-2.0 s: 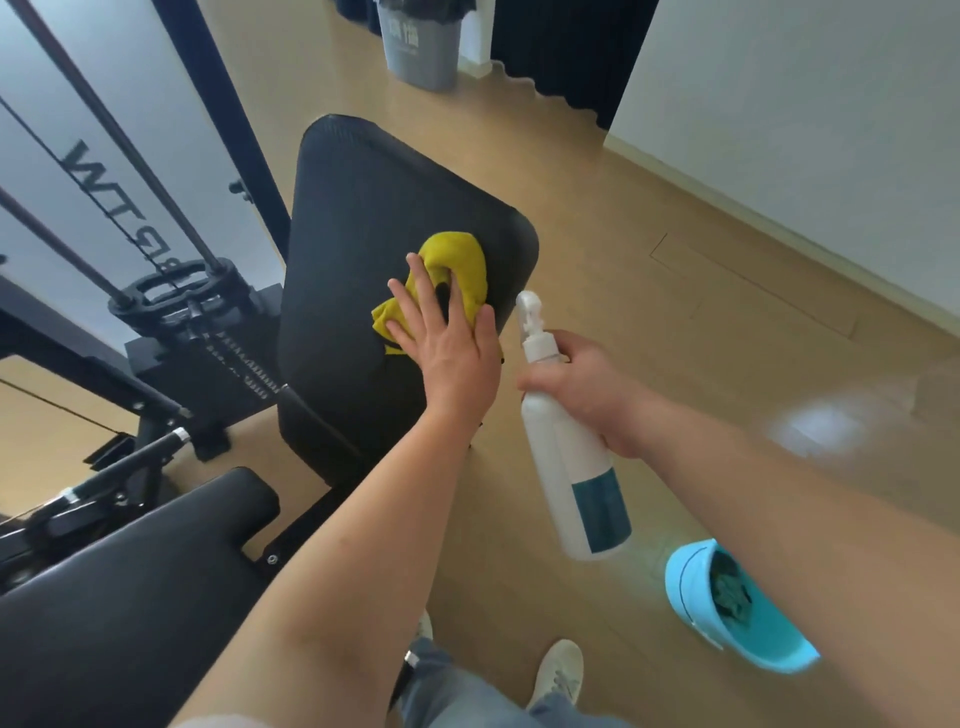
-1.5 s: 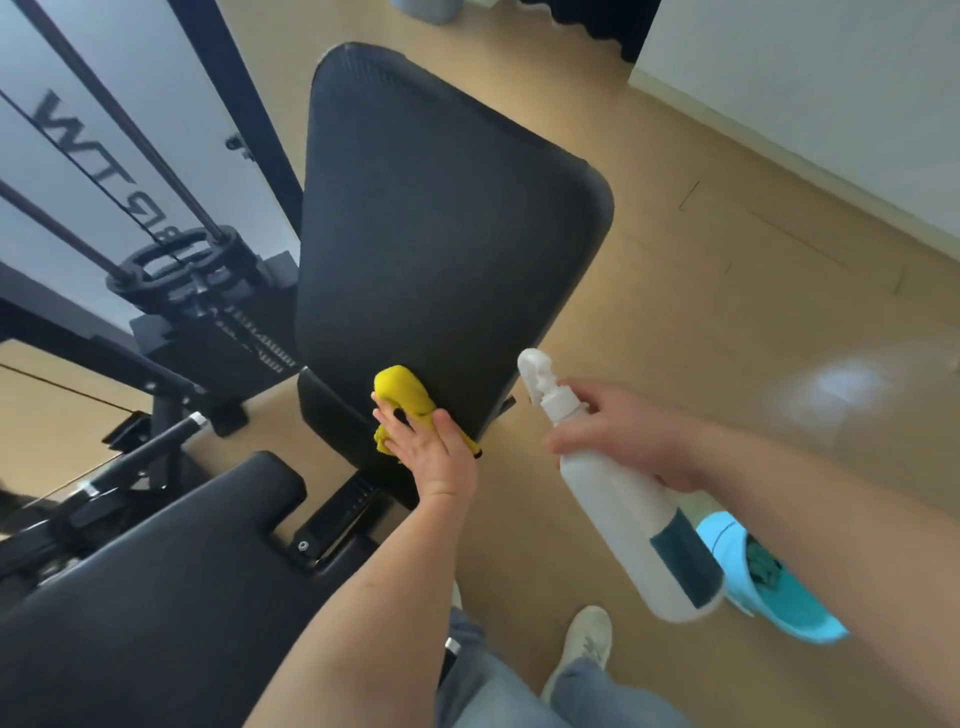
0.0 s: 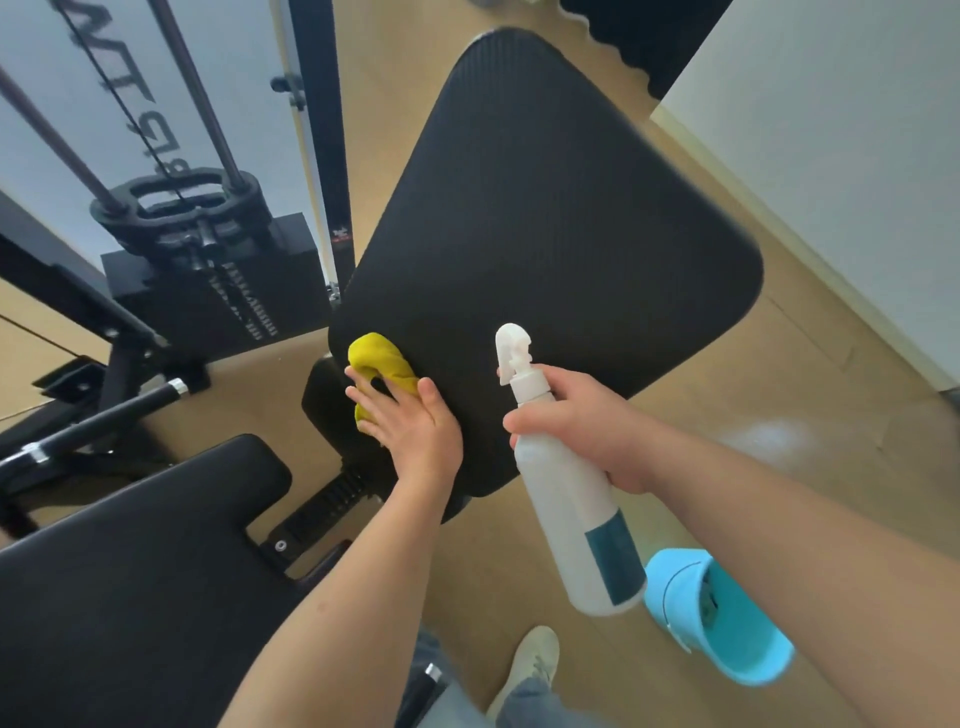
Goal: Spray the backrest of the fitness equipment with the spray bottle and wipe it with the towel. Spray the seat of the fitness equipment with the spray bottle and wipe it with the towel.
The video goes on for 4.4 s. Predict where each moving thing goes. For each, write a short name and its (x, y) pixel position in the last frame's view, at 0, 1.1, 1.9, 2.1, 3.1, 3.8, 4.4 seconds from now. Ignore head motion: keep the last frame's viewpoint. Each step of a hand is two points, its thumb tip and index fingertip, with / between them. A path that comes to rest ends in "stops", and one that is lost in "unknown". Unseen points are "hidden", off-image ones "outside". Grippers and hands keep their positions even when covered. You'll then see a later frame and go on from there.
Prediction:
yellow towel: (381, 371) (663, 280) (464, 437) (435, 456) (290, 501) (255, 519) (283, 550)
white spray bottle with teal label: (570, 488) (864, 508) (707, 557) (616, 566) (414, 509) (397, 506) (449, 577)
left hand: (417, 378)/(371, 369) (701, 337)/(690, 302) (501, 456)/(470, 410) (464, 457)/(414, 428) (276, 481)/(266, 476) (234, 499)/(226, 496) (269, 529)/(261, 522)
right hand: (503, 420)/(498, 401) (811, 411)/(808, 388) (624, 465)/(637, 431) (540, 484)/(541, 452) (340, 474)/(346, 445) (341, 472)/(358, 445) (392, 534)/(409, 509)

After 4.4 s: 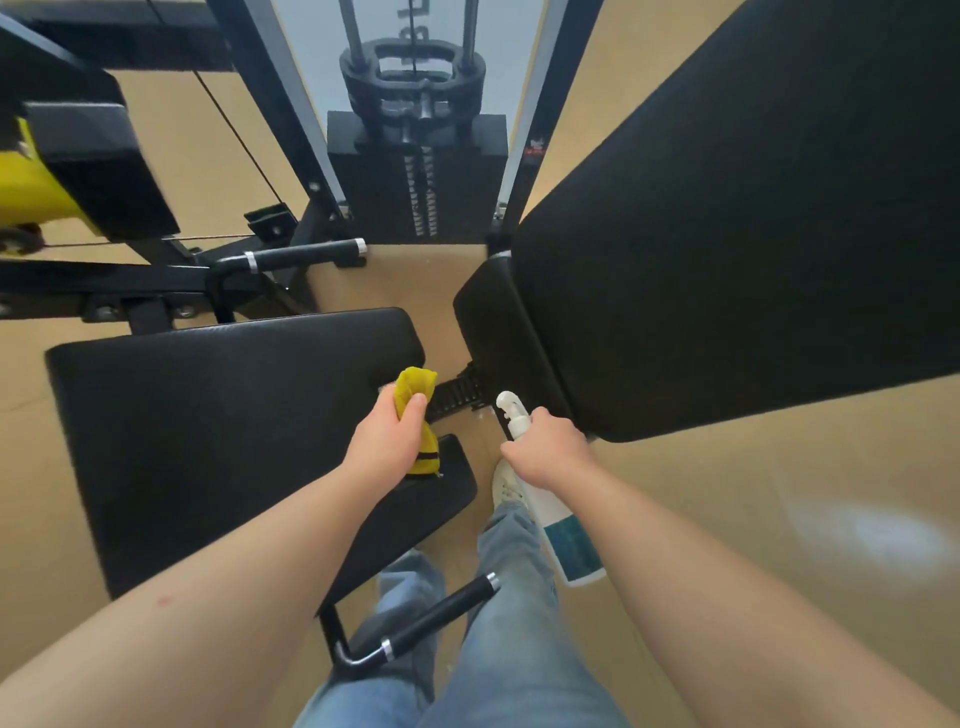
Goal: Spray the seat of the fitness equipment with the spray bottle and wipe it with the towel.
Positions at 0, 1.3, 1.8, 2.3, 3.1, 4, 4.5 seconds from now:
yellow towel: (420, 413) (422, 381) (407, 381) (391, 411) (438, 393) (500, 273) (527, 342)
white spray bottle with teal label: (552, 503) (507, 432) (502, 408) (520, 465) (586, 471) (585, 378) (591, 429)
left hand: (417, 388)/(407, 381) (421, 357)/(406, 356) (406, 357)/(390, 356) (391, 384)/(379, 382) (437, 366)/(423, 360) (540, 303)/(522, 257) (552, 368)/(543, 325)
right hand: (512, 441)/(532, 427) (469, 375)/(489, 365) (464, 354)/(482, 339) (483, 407)/(503, 388) (528, 406)/(542, 374) (537, 312)/(530, 278) (559, 361)/(568, 315)

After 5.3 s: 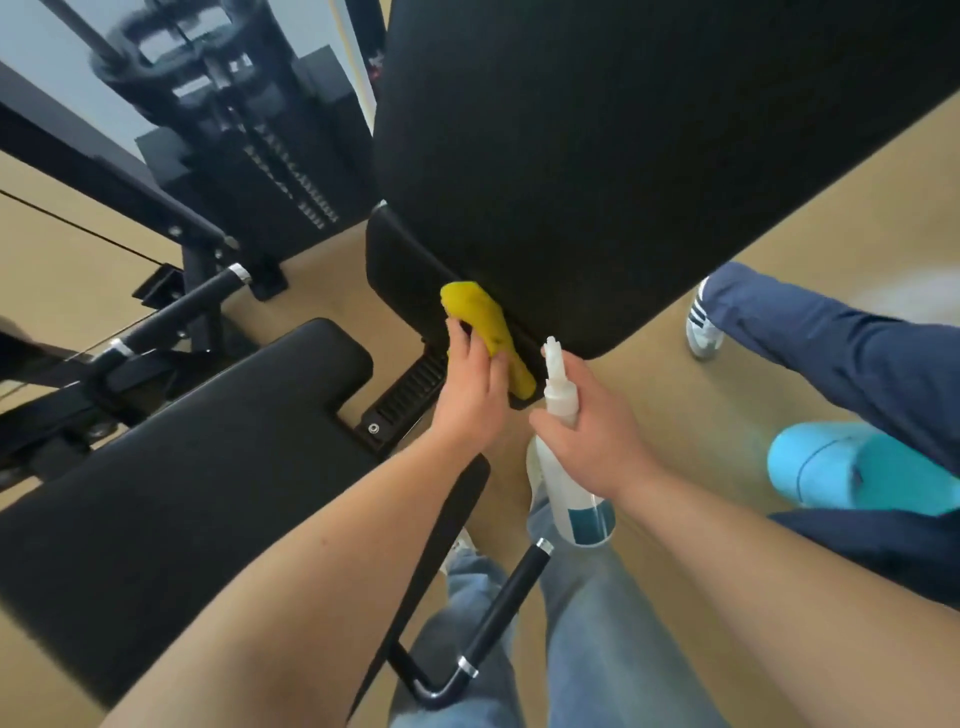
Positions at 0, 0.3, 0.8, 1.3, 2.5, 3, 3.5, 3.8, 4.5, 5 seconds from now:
yellow towel: (485, 326) (425, 258) (511, 345) (393, 262) (399, 298) (372, 241) (433, 297) (426, 295) (505, 344) (487, 369)
white spray bottle with teal label: (571, 462) (574, 465) (572, 460) (526, 437) (516, 436) (512, 413) (524, 430) (581, 458) (588, 467) (612, 482)
left hand: (505, 342)/(478, 300) (453, 265)/(411, 245) (555, 369)/(498, 314) (409, 256)/(377, 270) (378, 274)/(395, 309) (341, 220)/(374, 239) (456, 299)/(414, 299) (450, 286)/(408, 284) (540, 350)/(467, 336) (509, 335)/(529, 343)
right hand: (535, 406)/(541, 347) (543, 410)/(546, 359) (540, 395)/(557, 336) (496, 384)/(498, 327) (482, 391)/(476, 342) (479, 374)/(471, 328) (493, 384)/(494, 329) (538, 413)/(532, 357) (559, 417)/(563, 361) (592, 420)/(602, 381)

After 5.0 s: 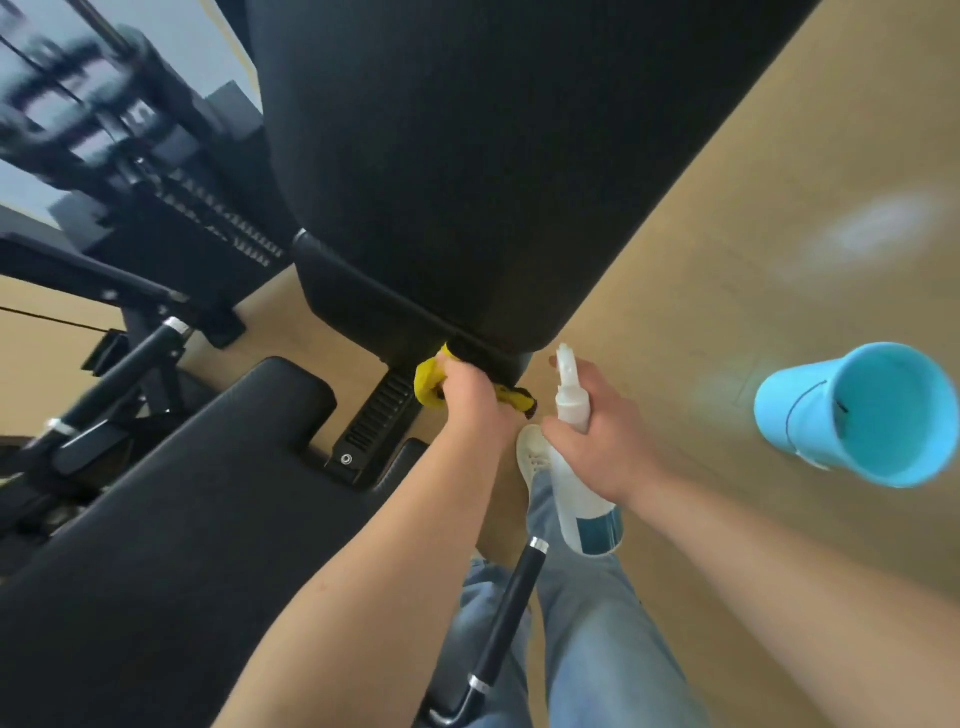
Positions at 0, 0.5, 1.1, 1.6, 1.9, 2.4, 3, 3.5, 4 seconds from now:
yellow towel: (442, 380) (428, 357) (459, 341) (448, 354) (399, 342) (379, 332) (376, 317) (427, 347) (506, 418)
white spray bottle with teal label: (581, 471) (595, 470) (615, 480) (597, 482) (581, 487) (551, 482) (531, 497) (542, 478) (594, 510)
left hand: (458, 342)/(481, 346) (449, 354)/(417, 370) (501, 343)/(415, 341) (532, 360)/(409, 337) (468, 331)/(382, 333) (401, 315)/(354, 329) (408, 312)/(347, 315) (468, 351)/(386, 327) (520, 427)/(518, 424)
right hand: (549, 413)/(554, 372) (557, 414)/(565, 353) (584, 425)/(585, 378) (564, 433)/(566, 379) (546, 440)/(549, 393) (510, 437)/(515, 394) (485, 462)/(471, 415) (504, 433)/(495, 387) (539, 443)/(529, 392)

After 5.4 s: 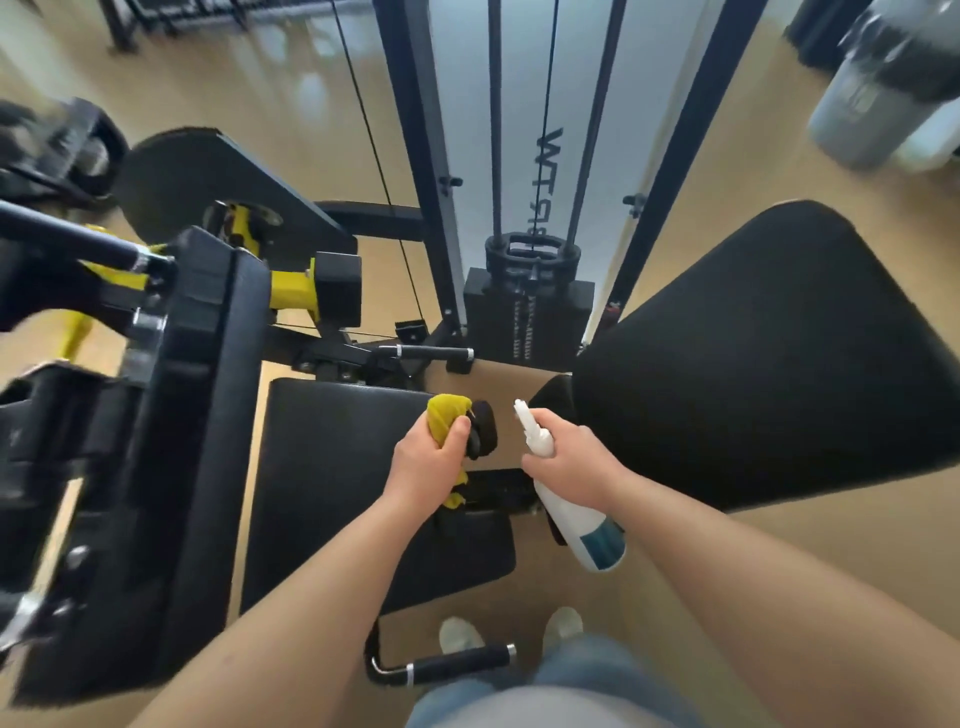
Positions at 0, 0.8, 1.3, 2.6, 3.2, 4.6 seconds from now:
yellow towel: (449, 428) (446, 371) (438, 362) (399, 339) (430, 351) (484, 347)
white spray bottle with teal label: (569, 498) (526, 399) (508, 377) (484, 389) (487, 383) (488, 362)
left hand: (463, 413)/(464, 420) (442, 346)/(443, 361) (430, 341)/(425, 355) (404, 337)/(406, 349) (439, 359)/(413, 345) (476, 353)/(473, 347)
right hand: (525, 455)/(518, 411) (488, 382)/(479, 355) (480, 359)/(474, 342) (455, 370)/(454, 365) (462, 366)/(463, 365) (475, 341)/(475, 326)

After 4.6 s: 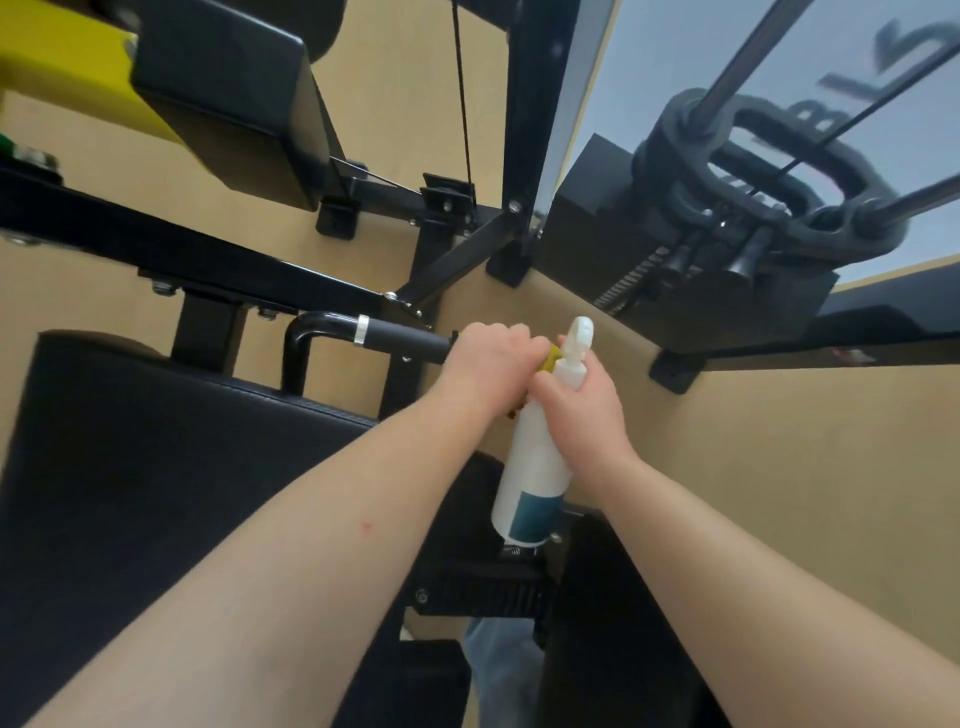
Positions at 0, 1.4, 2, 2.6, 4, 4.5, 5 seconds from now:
yellow towel: (550, 359) (403, 508) outside outside outside outside outside
white spray bottle with teal label: (542, 447) (531, 631) outside outside outside outside outside
left hand: (527, 369)/(527, 346) (363, 564)/(374, 465) outside outside outside outside outside
right hand: (535, 374)/(546, 346) (455, 567)/(452, 468) outside outside outside outside outside

